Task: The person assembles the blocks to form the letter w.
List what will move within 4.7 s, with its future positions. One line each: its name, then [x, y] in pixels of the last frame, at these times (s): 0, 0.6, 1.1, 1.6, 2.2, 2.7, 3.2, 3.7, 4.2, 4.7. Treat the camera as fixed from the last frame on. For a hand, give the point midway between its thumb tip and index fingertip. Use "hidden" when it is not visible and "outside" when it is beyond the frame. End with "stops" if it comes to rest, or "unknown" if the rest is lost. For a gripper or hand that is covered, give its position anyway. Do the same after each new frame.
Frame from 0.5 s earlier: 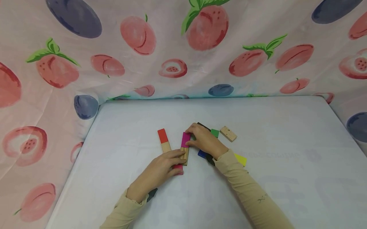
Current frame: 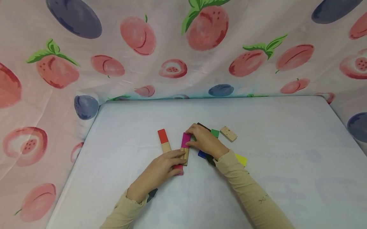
left hand: [186, 167] [187, 162] [189, 158] stops
right hand: [187, 139] [189, 136] [193, 132] [198, 130] [198, 133] [198, 138] stops

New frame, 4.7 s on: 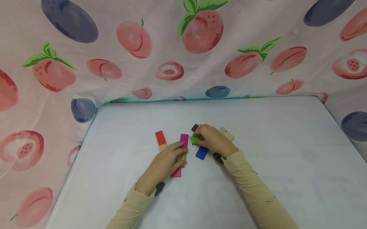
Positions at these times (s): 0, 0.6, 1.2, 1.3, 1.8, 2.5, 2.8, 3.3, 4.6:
light green square block: [194, 140] [193, 136] [191, 132] stops
right hand: [196, 140] [194, 136] [191, 133] [191, 133] [189, 131] [190, 130] stops

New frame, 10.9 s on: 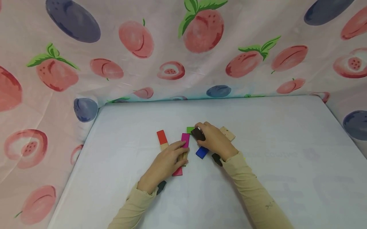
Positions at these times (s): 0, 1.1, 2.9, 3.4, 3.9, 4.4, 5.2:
right hand: [197, 135] [200, 139] [199, 138] [198, 138] [200, 141] [202, 147] [204, 152]

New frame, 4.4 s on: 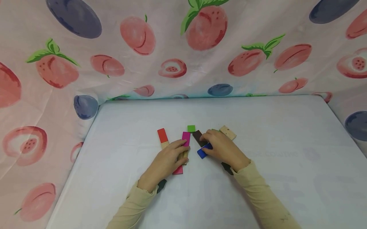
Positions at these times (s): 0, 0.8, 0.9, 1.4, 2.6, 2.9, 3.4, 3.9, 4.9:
right hand: [203, 146] [205, 151] [205, 151] [205, 152] [206, 154] [206, 154] [206, 154] [207, 152] [212, 152]

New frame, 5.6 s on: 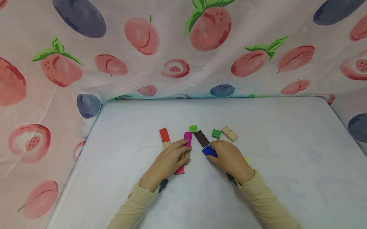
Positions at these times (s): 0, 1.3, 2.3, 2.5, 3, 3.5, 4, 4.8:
right hand: [211, 152] [213, 157] [211, 156] [211, 156] [211, 155] [210, 156] [209, 155] [212, 142]

